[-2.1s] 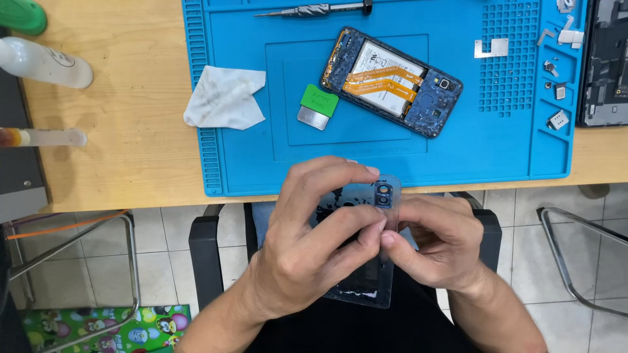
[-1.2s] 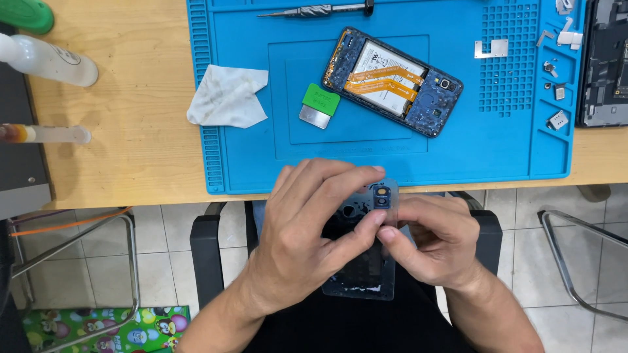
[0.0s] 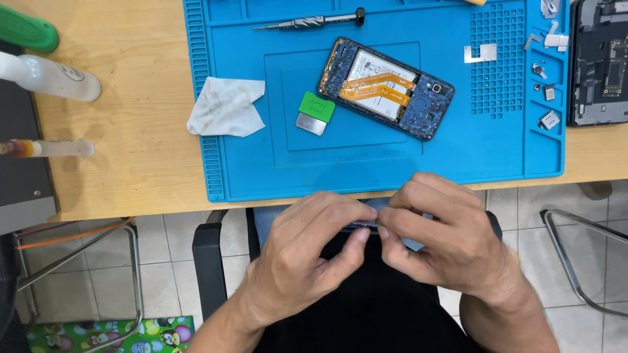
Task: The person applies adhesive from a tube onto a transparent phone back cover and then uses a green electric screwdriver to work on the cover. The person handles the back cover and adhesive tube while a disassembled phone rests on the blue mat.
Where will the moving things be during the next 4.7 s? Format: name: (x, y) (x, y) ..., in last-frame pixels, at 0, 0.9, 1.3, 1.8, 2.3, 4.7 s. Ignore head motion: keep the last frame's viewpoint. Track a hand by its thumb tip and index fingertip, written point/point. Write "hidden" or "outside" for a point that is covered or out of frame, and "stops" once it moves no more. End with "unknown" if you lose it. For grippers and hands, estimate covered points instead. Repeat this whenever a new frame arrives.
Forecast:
transparent phone back cover with black patch: (365, 227) (358, 226) (377, 215) (306, 159) (292, 161) (343, 166)
white desk drawer: hidden hidden hidden (554, 182) (590, 226) (546, 220)
left hand: (367, 228)/(370, 219) (370, 222)/(368, 214) (332, 196)/(332, 188) (254, 150)/(241, 142) (266, 144)/(251, 138) (341, 163)/(329, 124)
right hand: (383, 216)/(385, 226) (375, 213)/(386, 226) (480, 209)/(483, 188) (603, 184)/(574, 162) (625, 265)/outside (621, 228)/(614, 204)

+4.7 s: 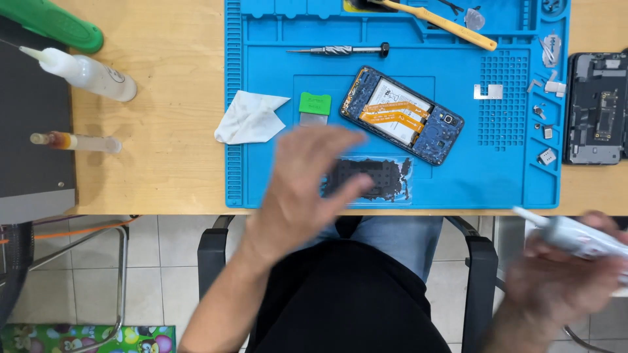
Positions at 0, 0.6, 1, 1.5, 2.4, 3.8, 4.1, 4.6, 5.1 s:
transparent phone back cover with black patch: (371, 180) (371, 180) (371, 180) (349, 173) stops
B-7000 adhesive tube: (584, 240) (443, 225) (482, 192) (404, 128) (371, 136) stops
small white tube cap with pin: (528, 216) (370, 225) (312, 188) (252, 150) stops
left hand: (366, 173)/(358, 135) (368, 227)/(368, 217) (278, 166)/(266, 145) (315, 179)/(320, 159) stops
right hand: (616, 258)/(610, 235) (495, 220)/(446, 207) (532, 188)/(485, 173) (434, 109)/(397, 117) (377, 121)/(356, 136) (376, 116)/(356, 132) (376, 114)/(357, 133) (378, 118)/(357, 134) (378, 119)/(357, 134)

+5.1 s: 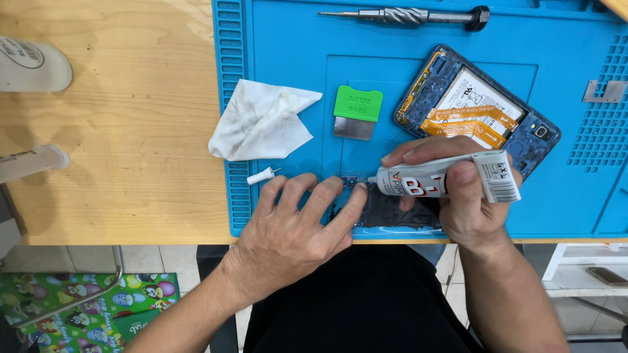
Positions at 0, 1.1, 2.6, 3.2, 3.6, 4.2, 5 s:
transparent phone back cover with black patch: (392, 209) (384, 213) (379, 213) (378, 213) (379, 214) (386, 208) (404, 213)
B-7000 adhesive tube: (442, 177) (443, 233) (427, 229) (429, 229) (437, 230) (454, 228) (610, 259)
left hand: (351, 215)/(359, 191) (355, 218)/(360, 190) (353, 215)/(360, 190) (354, 214)/(360, 190) (354, 214)/(361, 189) (352, 213)/(361, 190) (277, 183)/(264, 167)
right hand: (461, 165)/(412, 163) (462, 266)/(428, 213) (438, 253)/(413, 210) (441, 253)/(414, 209) (449, 254)/(420, 208) (479, 260)/(441, 210) (616, 279)/(626, 238)

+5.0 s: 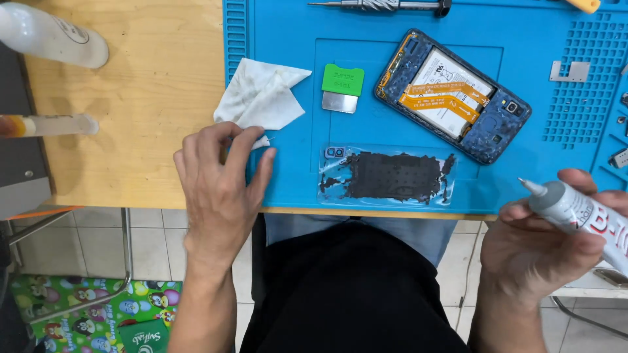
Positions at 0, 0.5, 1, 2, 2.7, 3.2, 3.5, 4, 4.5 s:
transparent phone back cover with black patch: (389, 176) (389, 176) (389, 176) (389, 176) (389, 176) (406, 190) (202, 20) (185, 46) (185, 46)
B-7000 adhesive tube: (587, 220) (552, 281) (576, 333) (554, 329) (530, 289) (568, 250) (562, 226) (563, 222) (563, 214)
small white tube cap with pin: (259, 143) (406, 290) (456, 336) (459, 295) (464, 269) hidden hidden hidden hidden
disassembled blue phone with orange flex cables: (452, 96) (452, 96) (452, 96) (452, 96) (452, 96) (452, 96) (452, 96) (460, 104) (430, 161)
left hand: (272, 146)/(260, 130) (424, 297)/(422, 277) outside/(483, 332) (471, 305)/(461, 301) (462, 285)/(475, 266) (386, 217)/(414, 160) (243, 66)/outside (425, 141)/(477, 58) (419, 197)/(425, 135)
right hand: (590, 233)/(603, 202) (573, 304)/(535, 247) outside/(550, 295) (515, 344)/(512, 297) (520, 292)/(509, 263) (556, 257)/(570, 240) (554, 237)/(558, 217) (549, 226)/(563, 213) (554, 220)/(565, 210)

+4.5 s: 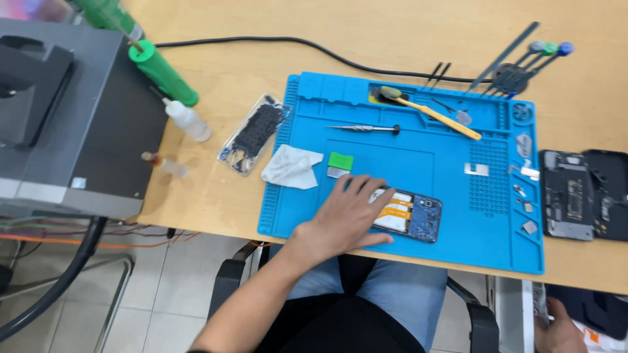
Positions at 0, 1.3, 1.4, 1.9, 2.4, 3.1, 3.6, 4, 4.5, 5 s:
transparent phone back cover with black patch: (254, 134) (254, 134) (254, 134) (254, 134) (254, 134) (227, 144) (257, 288) (243, 298) (238, 294) (246, 302)
white desk drawer: (574, 319) (574, 319) (574, 319) (574, 319) (567, 301) (537, 274) hidden hidden hidden hidden
green electric screwdriver: (163, 74) (276, 169) (341, 278) outside (582, 349) (579, 296) (464, 343) outside outside outside
left hand: (392, 240)/(391, 193) (206, 95)/(229, 68) (338, 319)/(360, 294) (337, 168)/(341, 147) (322, 151)/(322, 127) (227, 140)/(218, 144) (247, 297)/(282, 265) (227, 334)/(275, 274) (223, 333)/(268, 272) (230, 342)/(278, 287)
right hand: (533, 311)/(543, 303) (372, 339)/(471, 294) (322, 333)/(365, 251) outside (583, 332)/(603, 332) (587, 285)/(608, 292) outside/(448, 317) outside/(358, 340) outside/(347, 347) outside/(345, 341)

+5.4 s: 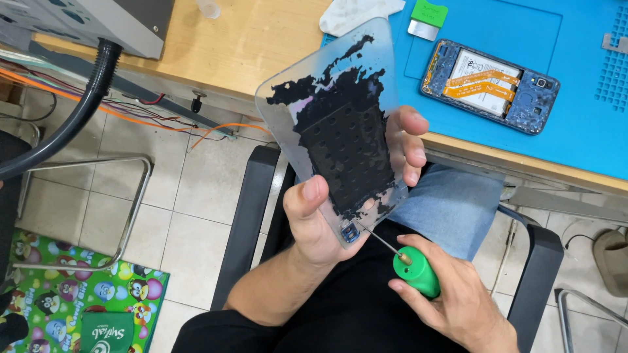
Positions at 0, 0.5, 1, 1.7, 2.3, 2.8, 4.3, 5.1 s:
transparent phone back cover with black patch: (339, 135) (338, 137) (353, 141) (354, 141) (357, 143) (356, 143) (370, 143) (525, 155)
green electric screwdriver: (417, 272) (412, 275) (421, 269) (420, 268) (422, 265) (419, 264) (442, 262) (502, 251)
left hand: (320, 180)/(389, 118) (318, 180)/(387, 116) (335, 179)/(406, 126) (335, 176)/(408, 131) (340, 176)/(411, 132) (340, 176)/(410, 135) (347, 152)/(421, 129) (443, 202)/(430, 167)
right hand: (395, 284)/(402, 240) (391, 289)/(397, 244) (399, 281)/(408, 236) (398, 279)/(406, 236) (398, 277)/(410, 234) (395, 276)/(405, 233) (415, 272)/(429, 230) (490, 239)/(527, 226)

